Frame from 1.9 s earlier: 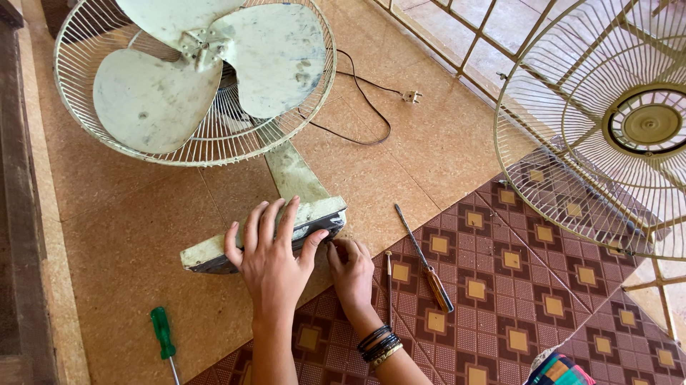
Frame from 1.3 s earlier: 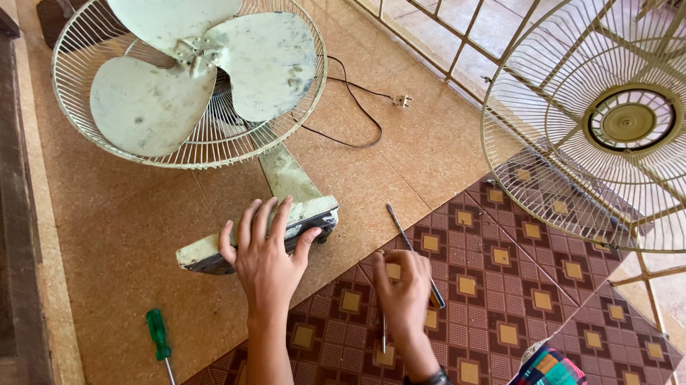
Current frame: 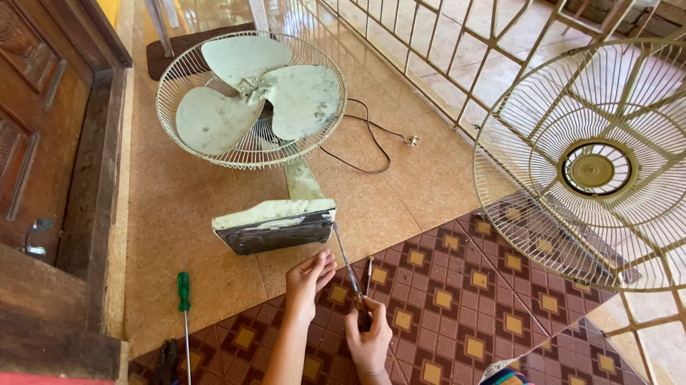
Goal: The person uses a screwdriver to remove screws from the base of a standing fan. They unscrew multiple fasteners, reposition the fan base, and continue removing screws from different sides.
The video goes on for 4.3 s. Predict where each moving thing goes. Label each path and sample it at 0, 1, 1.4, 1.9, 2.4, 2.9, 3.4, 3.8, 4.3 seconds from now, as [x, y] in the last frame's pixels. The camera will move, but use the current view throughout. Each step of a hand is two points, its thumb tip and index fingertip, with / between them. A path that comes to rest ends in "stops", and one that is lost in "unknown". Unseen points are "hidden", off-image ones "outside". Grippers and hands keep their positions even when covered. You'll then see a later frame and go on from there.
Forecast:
brown-handled screwdriver: [353, 280] [348, 292] [347, 291] [348, 291] [347, 291] [347, 292] [342, 290] [346, 288] [350, 287]
left hand: [323, 256]/[328, 253] [333, 255]/[339, 251] [332, 255]/[339, 251] [336, 259]/[343, 252] [335, 259]/[341, 252] [334, 259]/[340, 254] [331, 257]/[337, 256] [335, 258]/[344, 253] [336, 251]/[342, 251]

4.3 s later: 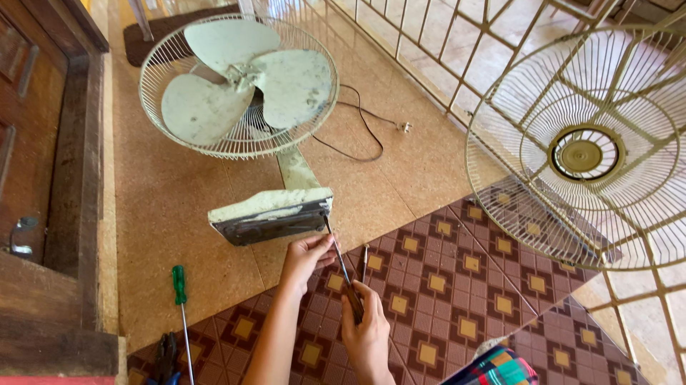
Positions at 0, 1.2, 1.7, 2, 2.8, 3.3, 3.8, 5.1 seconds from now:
left hand: [330, 238]/[336, 238] [331, 229]/[315, 228] [335, 231]/[322, 229] stops
right hand: [348, 298]/[359, 284] [346, 293]/[354, 283] [343, 293]/[352, 283] [343, 296]/[351, 284] [345, 292]/[348, 289] [341, 283]/[347, 289] [340, 278]/[343, 291] [348, 281]/[345, 290]

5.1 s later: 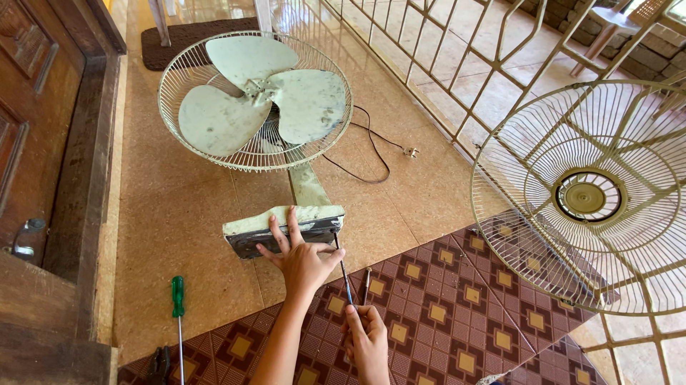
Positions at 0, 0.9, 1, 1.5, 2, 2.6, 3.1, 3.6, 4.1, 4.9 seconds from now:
right hand: [351, 307]/[348, 316] [350, 308]/[346, 317] [350, 308]/[346, 317] [348, 307]/[344, 317] [351, 305]/[348, 319] [351, 301]/[342, 317] [346, 303]/[351, 314] [350, 299]/[344, 311] [349, 307]/[362, 310] [349, 308]/[357, 302]

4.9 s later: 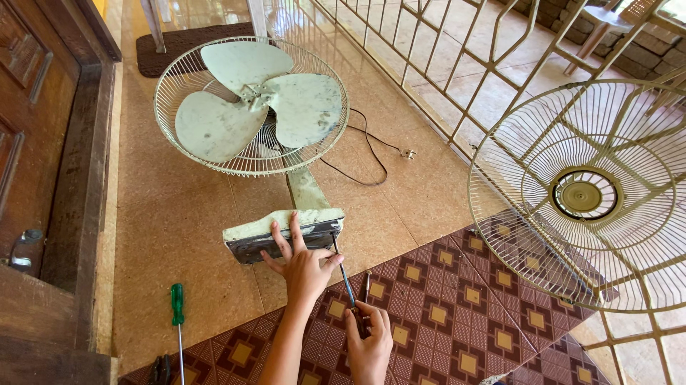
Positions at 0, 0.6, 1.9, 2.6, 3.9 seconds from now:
right hand: [350, 312]/[358, 306] [350, 313]/[357, 308] [351, 308]/[358, 305] [362, 297]/[352, 305] [348, 299]/[346, 295]

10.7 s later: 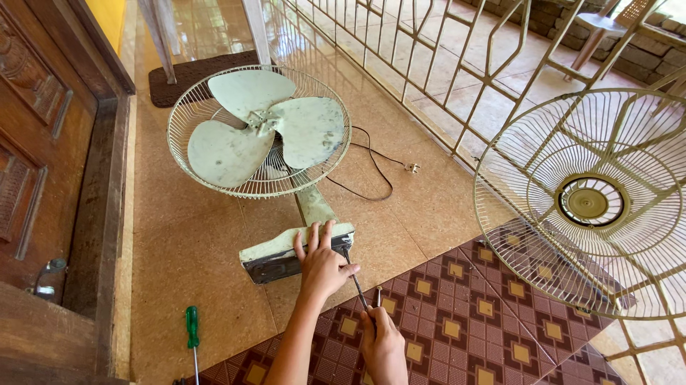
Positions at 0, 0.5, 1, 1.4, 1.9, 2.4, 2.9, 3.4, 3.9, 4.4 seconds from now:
brown-handled screwdriver: [364, 304] [361, 305] [364, 304] [363, 304] [361, 302] [360, 300] [364, 304] [406, 302] [406, 305] [405, 308]
left hand: [360, 269]/[345, 272] [359, 271]/[346, 273] [361, 272]/[348, 274] [358, 273]/[347, 271] [358, 273]/[345, 272] [360, 271]/[346, 270] [361, 270]/[346, 271] [362, 267]/[340, 257] [359, 261]/[340, 225] [360, 250]/[336, 231]
right hand: [369, 312]/[369, 316] [362, 314]/[361, 314] [375, 310]/[366, 314] [365, 312]/[362, 313] [364, 313]/[361, 313] [371, 310]/[358, 310] [375, 311]/[361, 308] [404, 324]/[413, 307] stops

